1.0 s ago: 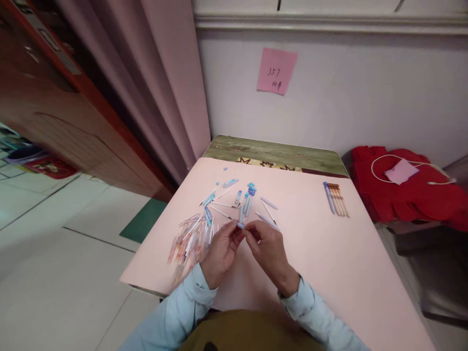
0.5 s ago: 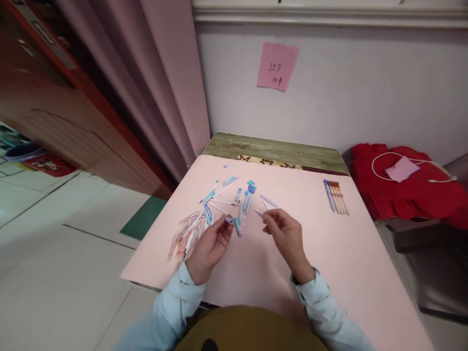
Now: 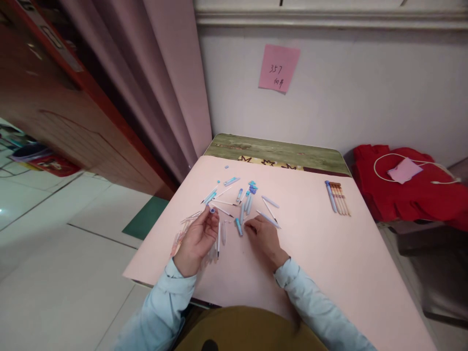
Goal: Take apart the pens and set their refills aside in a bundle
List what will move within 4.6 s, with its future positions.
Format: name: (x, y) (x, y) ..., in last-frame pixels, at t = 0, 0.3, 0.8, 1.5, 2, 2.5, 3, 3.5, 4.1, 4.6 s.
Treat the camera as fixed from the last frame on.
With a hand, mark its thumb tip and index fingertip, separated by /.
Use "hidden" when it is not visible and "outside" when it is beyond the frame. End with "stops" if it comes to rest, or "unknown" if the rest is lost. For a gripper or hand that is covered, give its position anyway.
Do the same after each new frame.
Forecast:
blue pen upper barrel: (213, 211) (217, 213) (229, 218) (241, 228) (235, 223) (233, 220) (234, 220) (234, 219) (234, 221) (229, 218)
blue pen lower barrel with refill: (266, 218) (266, 218) (266, 218) (266, 218) (267, 218) (259, 225) (249, 231) (249, 231) (250, 231) (262, 225)
small metal pen spring: hidden hidden (245, 222) (246, 233) hidden hidden hidden hidden hidden hidden
left hand: (210, 210)/(212, 208) (214, 212)/(214, 211) (224, 216)/(223, 216) (239, 222)/(238, 224) (231, 221)/(232, 221) (229, 217)/(229, 218) (229, 215)/(230, 217) (231, 214)/(230, 216) (234, 216)/(233, 218) (226, 214)/(224, 215)
right hand: (249, 227)/(244, 228) (245, 227)/(242, 227) (249, 222)/(248, 225) (249, 231)/(251, 236) (267, 221)/(267, 217) (263, 229)/(262, 228) (258, 235)/(255, 232) (258, 236)/(255, 235) (260, 236)/(256, 234) (269, 228)/(266, 227)

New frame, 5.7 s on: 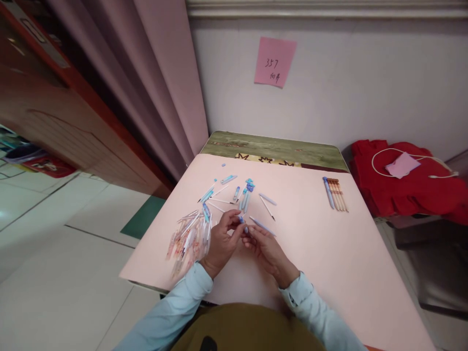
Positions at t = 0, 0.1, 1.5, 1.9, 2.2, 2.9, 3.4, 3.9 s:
blue pen upper barrel: (243, 223) (243, 223) (234, 219) (237, 218) (241, 229) (245, 231) (243, 227) (245, 227)
left hand: (247, 227)/(241, 213) (247, 227)/(240, 213) (234, 217)/(236, 215) (240, 219)/(234, 209) (243, 232)/(245, 226) (248, 233)/(248, 229) (247, 230)/(249, 221) (248, 231)/(248, 226)
right hand: (248, 227)/(244, 228) (249, 227)/(245, 227) (252, 233)/(245, 229) (258, 223)/(248, 225) (268, 223)/(261, 225) (264, 227)/(259, 227) stops

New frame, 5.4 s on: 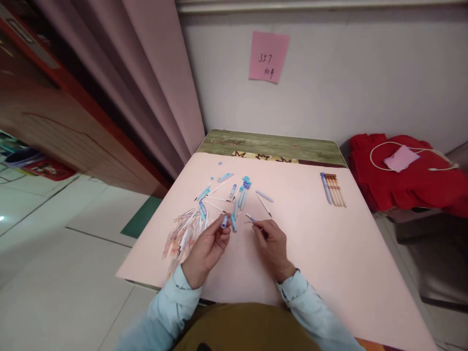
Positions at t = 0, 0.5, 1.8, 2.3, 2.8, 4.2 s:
blue pen upper barrel: (224, 222) (232, 223) (233, 234) (220, 222) (228, 218) (231, 220)
blue pen lower barrel with refill: (254, 221) (254, 221) (254, 221) (257, 223) (257, 232) (247, 229)
small metal pen spring: (249, 222) (250, 222) hidden (247, 233) stops
left hand: (225, 216)/(229, 215) (227, 217)/(231, 216) (230, 230)/(232, 231) (216, 219)/(218, 220) (223, 215)/(223, 217) (237, 222)/(231, 218)
right hand: (258, 226)/(253, 223) (261, 225)/(258, 224) (248, 234)/(248, 237) (262, 226)/(261, 224) (259, 237)/(257, 233) (256, 235)/(252, 237)

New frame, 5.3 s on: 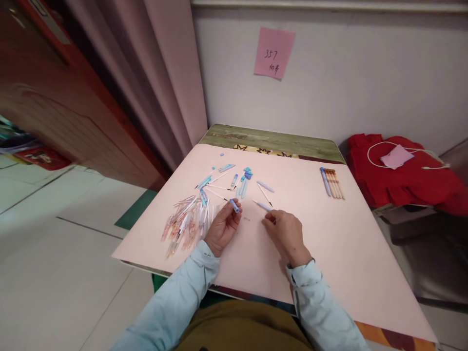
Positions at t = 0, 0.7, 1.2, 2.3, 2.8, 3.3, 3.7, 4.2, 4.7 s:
blue pen upper barrel: (235, 206) (238, 208) (245, 210) (231, 205) stops
blue pen lower barrel with refill: (265, 208) (266, 208) (266, 208) (260, 208) (266, 212) (249, 213) (248, 213) (253, 217) (254, 219)
left hand: (232, 205)/(234, 201) (235, 210)/(238, 204) (244, 212)/(243, 207) (228, 206)/(230, 202) (229, 203)/(234, 197) (235, 204)/(233, 196) (240, 207)/(236, 206) (240, 209)/(239, 208) (241, 209)/(242, 207)
right hand: (268, 221)/(267, 223) (257, 219)/(251, 216) (255, 219)/(248, 214) (268, 211)/(267, 210) (265, 214)/(264, 210) (258, 219)/(254, 216) (257, 218)/(252, 214) (254, 220)/(256, 219) (253, 220)/(252, 221)

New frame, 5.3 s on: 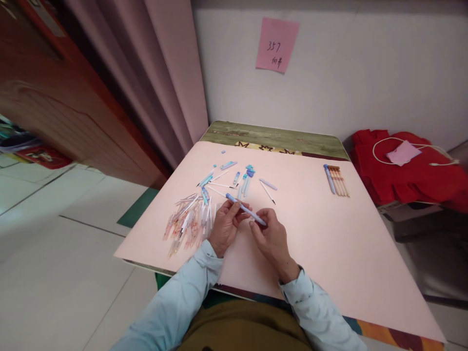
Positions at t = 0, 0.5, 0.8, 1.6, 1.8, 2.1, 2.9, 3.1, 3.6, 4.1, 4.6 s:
blue pen upper barrel: (233, 200) (234, 200) (233, 200) (233, 199) (233, 199) (232, 199) (235, 195) (248, 185) (260, 168) stops
blue pen lower barrel with refill: (254, 215) (251, 214) (253, 215) (249, 212) (250, 215) (251, 216) (251, 215) (258, 207) (266, 187) stops
left hand: (241, 203)/(241, 203) (241, 203)/(242, 204) (241, 203)/(241, 203) (242, 203)/(243, 204) (242, 203)/(243, 205) (241, 203)/(241, 204) (242, 205)/(244, 207) (253, 200)/(253, 201) (254, 170)/(264, 177) (264, 175)/(264, 179) (263, 173)/(267, 179)
right hand: (253, 221)/(257, 215) (259, 215)/(254, 225) (257, 218)/(257, 222) (256, 217)/(254, 224) (257, 215)/(251, 229) (253, 219)/(256, 221) (250, 220)/(252, 218) (255, 214)/(257, 214) (266, 191)/(268, 193) (261, 190)/(262, 196) (265, 188)/(260, 196)

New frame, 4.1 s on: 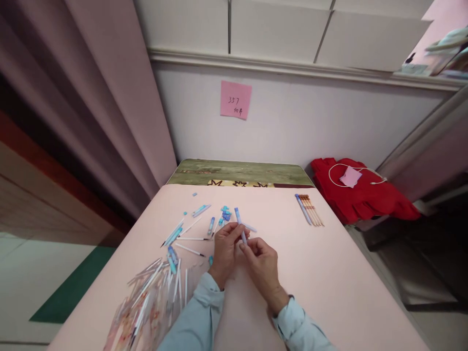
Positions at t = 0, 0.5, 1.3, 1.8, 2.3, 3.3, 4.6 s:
blue pen upper barrel: (238, 216) (241, 218) (238, 220) (232, 231) (235, 230) (244, 231) (252, 235)
blue pen lower barrel with refill: (244, 238) (245, 240) (245, 241) (231, 264) (231, 263) (237, 253) (243, 256)
small blue pen end cap: (227, 215) (227, 215) (227, 215) hidden hidden (267, 212) (257, 221)
left hand: (244, 227)/(244, 230) (243, 226)/(248, 230) (244, 227)/(247, 230) (227, 238)/(237, 241) (228, 239)/(239, 244) (239, 239)/(249, 239) (249, 241)/(256, 243)
right hand: (243, 245)/(246, 250) (247, 244)/(243, 253) (246, 250)/(245, 254) (237, 219)/(233, 219) (230, 221)/(232, 225) (267, 216)/(265, 209) (256, 228)/(252, 222)

